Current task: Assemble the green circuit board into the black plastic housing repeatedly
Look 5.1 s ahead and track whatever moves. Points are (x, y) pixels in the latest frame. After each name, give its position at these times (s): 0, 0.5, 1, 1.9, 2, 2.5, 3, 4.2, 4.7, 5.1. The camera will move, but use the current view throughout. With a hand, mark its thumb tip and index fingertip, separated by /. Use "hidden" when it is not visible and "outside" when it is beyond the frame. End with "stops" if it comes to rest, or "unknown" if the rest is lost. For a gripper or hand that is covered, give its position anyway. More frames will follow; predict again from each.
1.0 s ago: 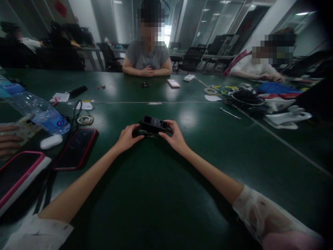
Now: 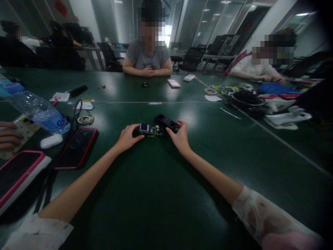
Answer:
black plastic housing: (168, 124) (167, 124) (167, 124) (167, 123) (167, 123) (158, 123) (154, 127) (154, 129) stops
right hand: (168, 128)/(176, 120) (170, 126)/(179, 119) (169, 127)/(176, 120) (168, 129)/(175, 122) (169, 128)/(175, 122) (163, 130)/(168, 119) (161, 133)/(164, 121) (158, 137)/(160, 126) stops

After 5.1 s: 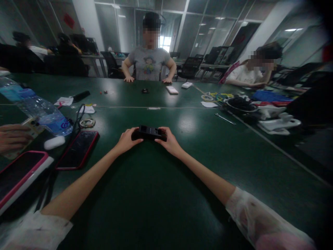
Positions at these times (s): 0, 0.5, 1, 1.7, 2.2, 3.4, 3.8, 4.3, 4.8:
black plastic housing: (152, 133) (153, 132) (166, 125) (163, 128) (163, 128) (152, 131) (152, 130) (151, 132) (151, 133)
right hand: (156, 140)/(159, 129) (157, 138)/(161, 127) (167, 131)/(175, 124) (165, 134)/(172, 125) (166, 134)/(170, 126) (158, 137)/(159, 123) (159, 136)/(159, 122) (157, 137)/(158, 125) (156, 141)/(157, 126)

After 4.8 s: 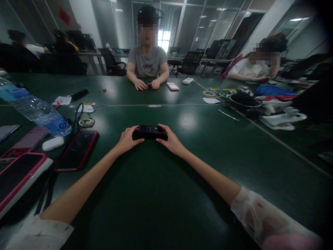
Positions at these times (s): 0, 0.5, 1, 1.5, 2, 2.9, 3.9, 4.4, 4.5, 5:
black plastic housing: (152, 132) (153, 131) (154, 130) (154, 129) (158, 125) (165, 125) stops
right hand: (158, 139)/(158, 124) (158, 138)/(160, 126) (159, 137)/(160, 125) (159, 136)/(162, 124) (162, 131)/(166, 122) (166, 132)/(173, 124) stops

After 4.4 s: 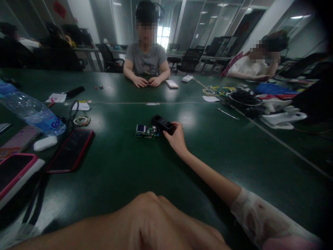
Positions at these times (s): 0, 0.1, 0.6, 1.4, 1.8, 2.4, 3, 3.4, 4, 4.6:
black plastic housing: (163, 125) (163, 125) (164, 125) (153, 125) (151, 127) (152, 129) stops
right hand: (165, 131)/(171, 123) (165, 132)/(171, 123) (165, 131)/(171, 123) (160, 132)/(164, 119) (158, 134)/(159, 120) (157, 135)/(158, 123) (155, 139)/(157, 125) stops

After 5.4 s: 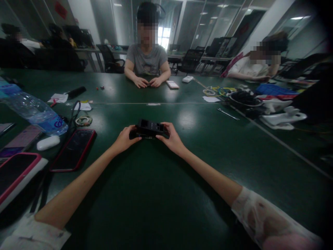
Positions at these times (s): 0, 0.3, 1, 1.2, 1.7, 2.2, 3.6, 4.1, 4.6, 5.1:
black plastic housing: (152, 128) (153, 127) (166, 120) (165, 123) (164, 125) (162, 125) (154, 126) (152, 129) (151, 132) (151, 132)
right hand: (157, 136)/(161, 125) (158, 135)/(162, 124) (166, 128)/(174, 121) (165, 130)/(172, 123) (165, 131)/(172, 122) (164, 132)/(169, 123) (159, 134)/(161, 122) (157, 136)/(158, 124) (155, 140)/(157, 125) (156, 139)/(157, 127)

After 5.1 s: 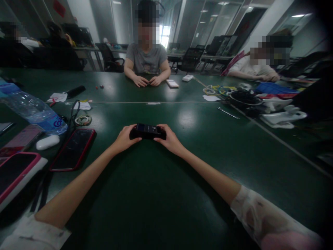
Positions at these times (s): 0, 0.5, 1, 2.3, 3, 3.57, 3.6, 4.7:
black plastic housing: (150, 131) (151, 130) (152, 129) (165, 120) (163, 125) stops
right hand: (156, 139)/(157, 127) (156, 137)/(159, 126) (156, 137)/(159, 125) (165, 128)/(173, 121) (164, 131)/(170, 123) (163, 133)/(167, 123) stops

